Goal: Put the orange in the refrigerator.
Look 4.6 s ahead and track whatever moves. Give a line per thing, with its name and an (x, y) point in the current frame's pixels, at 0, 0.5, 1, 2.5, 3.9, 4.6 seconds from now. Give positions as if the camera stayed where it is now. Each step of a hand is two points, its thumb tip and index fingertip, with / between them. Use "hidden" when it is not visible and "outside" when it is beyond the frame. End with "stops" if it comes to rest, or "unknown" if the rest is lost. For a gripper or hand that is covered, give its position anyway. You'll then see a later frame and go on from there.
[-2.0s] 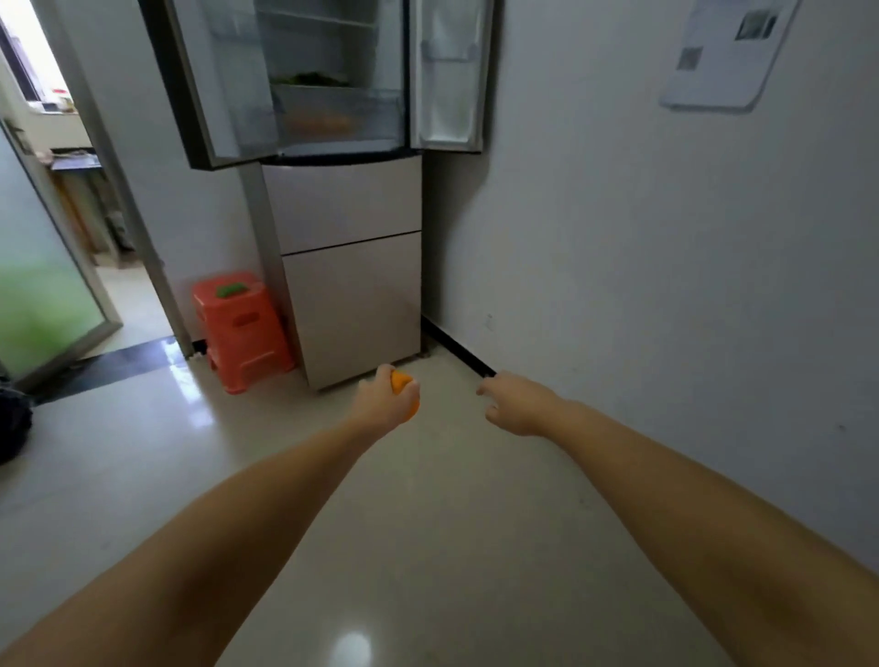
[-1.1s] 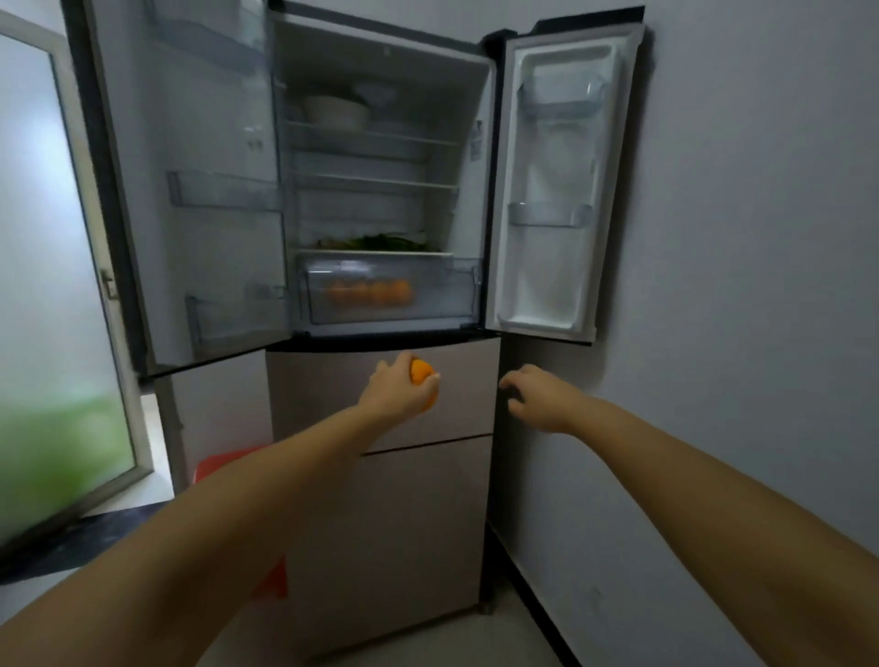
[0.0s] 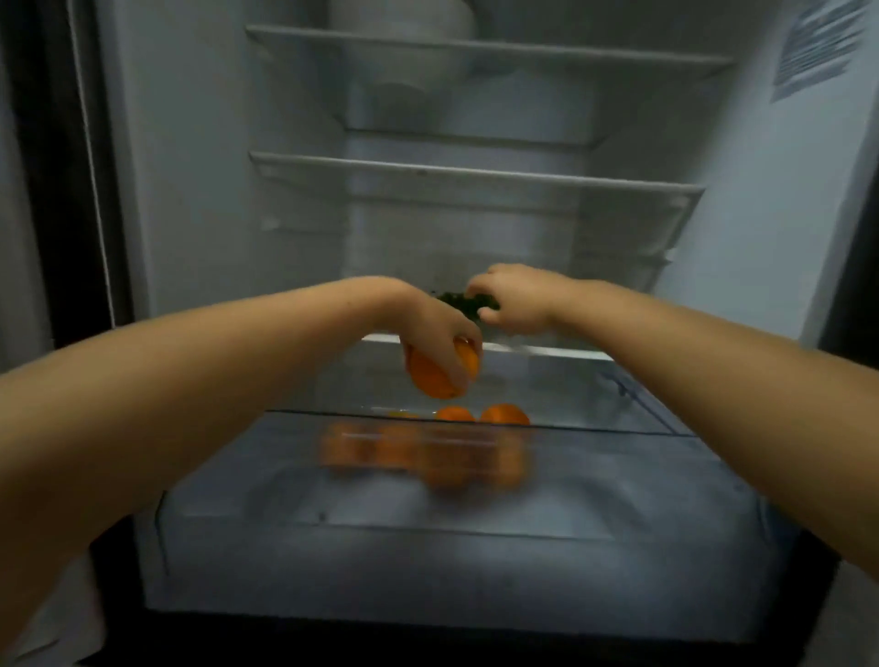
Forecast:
orange: (441, 367) (406, 421) (374, 470) (374, 470) hidden hidden
clear plastic fridge drawer: (460, 512) (460, 512) (460, 512) (466, 405) (573, 525) hidden
right hand: (476, 310)/(466, 296) (406, 348)/(389, 324) (413, 361)/(403, 329) (514, 331)/(512, 341) outside unknown

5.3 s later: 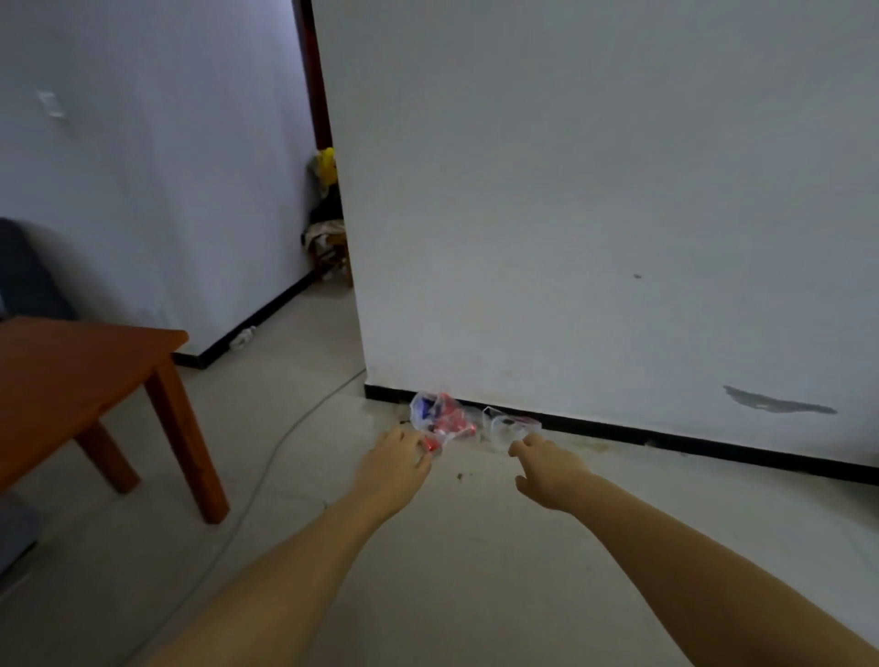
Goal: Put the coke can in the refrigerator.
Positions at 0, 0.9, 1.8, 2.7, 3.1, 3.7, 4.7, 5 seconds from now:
red Coke can: (429, 444) (429, 444) (429, 444) (429, 444) (429, 444) (429, 444) (423, 423) (424, 422)
left hand: (426, 447)/(421, 439) (399, 317)/(397, 321) (419, 415)/(418, 412) (421, 422)/(426, 421) (430, 401)/(434, 403) (437, 409)/(438, 413) (424, 428)/(428, 419) (423, 428)/(427, 418)
right hand: (519, 474)/(513, 448) (449, 328)/(449, 323) (430, 409)/(428, 409) (469, 437)/(465, 437) (450, 405)/(446, 401) (487, 434)/(470, 418) (439, 420)/(444, 419) (432, 423)/(442, 420)

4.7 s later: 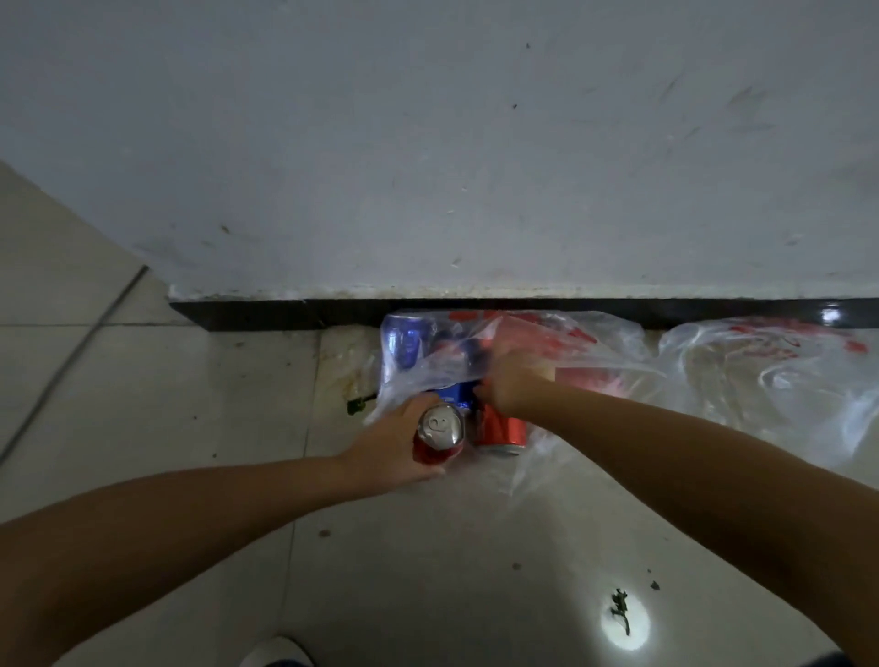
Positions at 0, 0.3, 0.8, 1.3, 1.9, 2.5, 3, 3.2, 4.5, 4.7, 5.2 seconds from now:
red Coke can: (501, 424) (501, 422) (499, 434) (561, 423) hidden hidden hidden hidden hidden hidden hidden
left hand: (451, 470)/(447, 404) (445, 463)/(443, 397) (444, 465)/(446, 413) (475, 457)/(437, 368) unknown
right hand: (482, 384)/(492, 366) (472, 425)/(490, 380) (485, 464)/(490, 401) (525, 449)/(556, 365) unknown

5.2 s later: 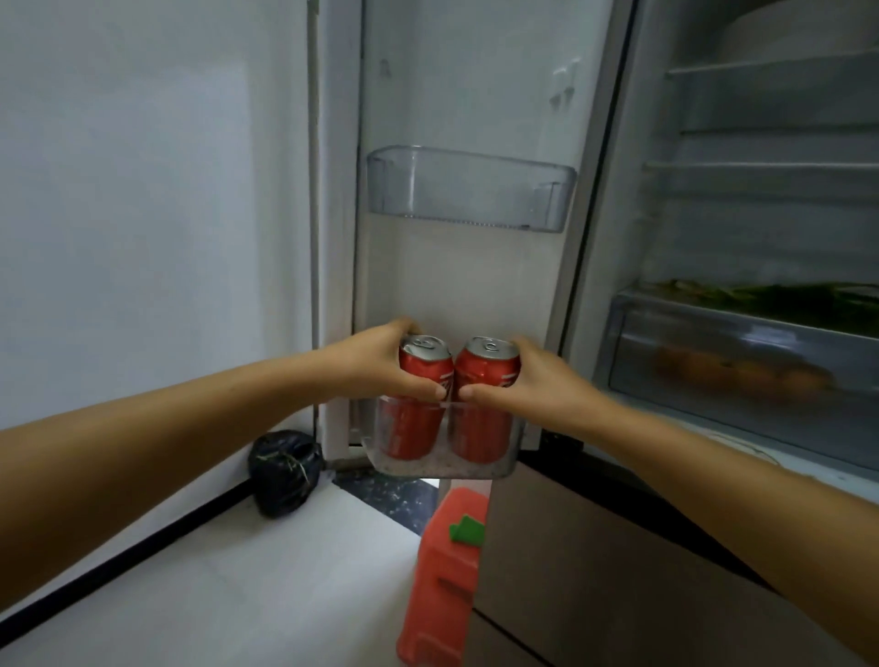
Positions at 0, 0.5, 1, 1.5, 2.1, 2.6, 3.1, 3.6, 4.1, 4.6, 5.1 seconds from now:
red Coke can: (483, 399) (489, 405) (475, 419) stops
left hand: (444, 391)/(431, 344) (444, 405)/(423, 337) (121, 595)/(118, 552) unknown
right hand: (457, 391)/(475, 352) (468, 391)/(485, 337) (203, 625)/(195, 606) unknown

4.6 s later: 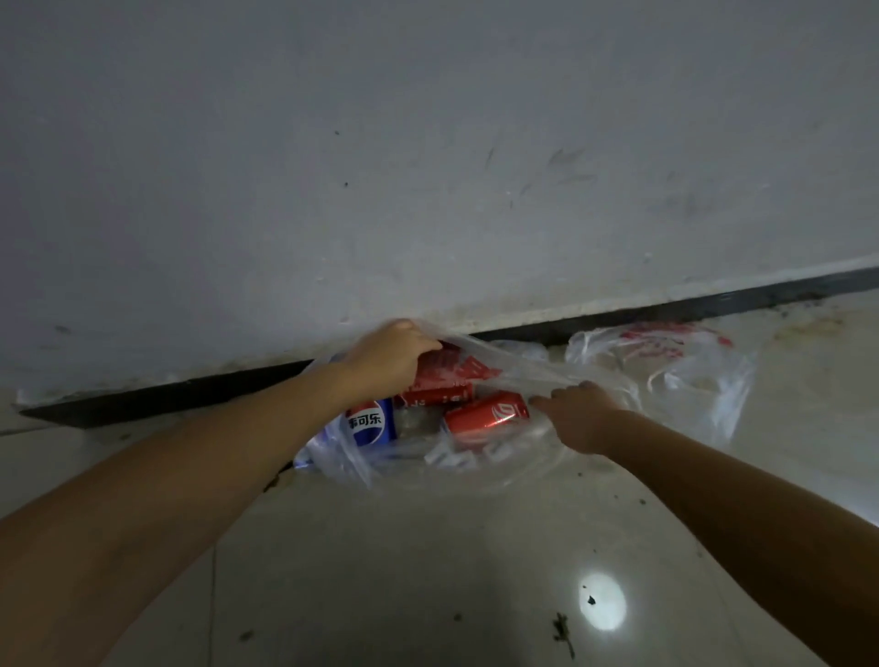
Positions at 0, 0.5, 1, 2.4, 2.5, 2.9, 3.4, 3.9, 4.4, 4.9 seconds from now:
clear plastic bag of cans: (460, 413) (440, 405) stops
red Coke can: (437, 386) (443, 387) (448, 400) (383, 318) hidden hidden hidden hidden hidden hidden
red Coke can: (486, 418) (483, 427) (479, 447) (637, 350) outside hidden hidden hidden hidden hidden
left hand: (421, 353)/(444, 341) (424, 408)/(426, 361) (442, 425)/(436, 369) (536, 334)/(402, 240) unknown
right hand: (546, 416)/(530, 396) (508, 448)/(493, 401) (486, 472)/(494, 414) (600, 422)/(625, 254) unknown

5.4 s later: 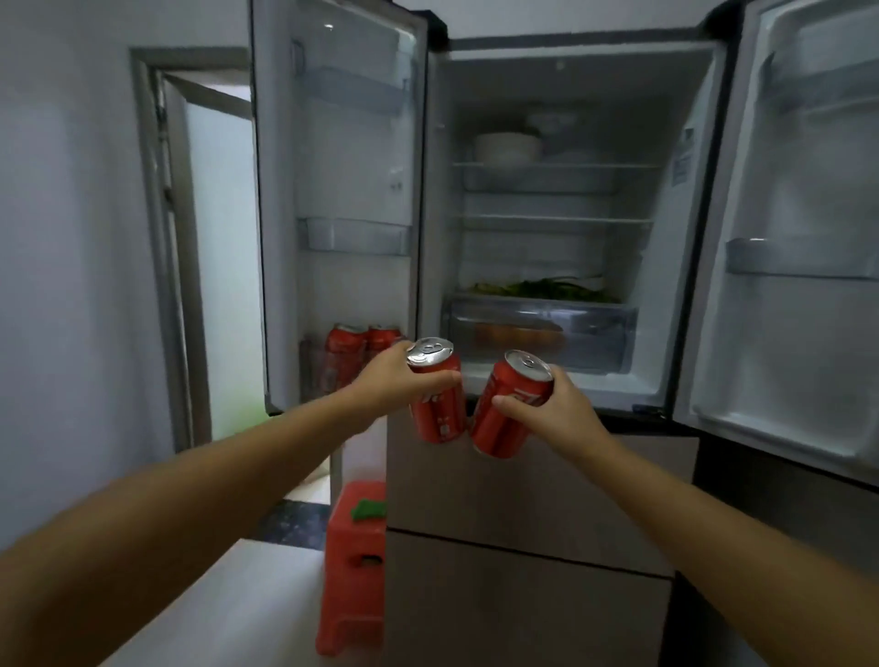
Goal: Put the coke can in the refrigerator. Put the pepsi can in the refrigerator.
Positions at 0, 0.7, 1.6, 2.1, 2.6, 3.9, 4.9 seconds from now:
red Coke can: (435, 389) (356, 170) (355, 210) (365, 213) hidden hidden hidden
red Coke can: (511, 403) (412, 187) (413, 213) (410, 217) hidden hidden hidden
left hand: (460, 380)/(444, 360) (375, 151)/(347, 138) (358, 208)/(313, 182) (315, 357)/(292, 343) unknown
right hand: (493, 402)/(519, 366) (391, 181)/(404, 168) (396, 232)/(408, 197) (351, 363)/(346, 354) outside unknown

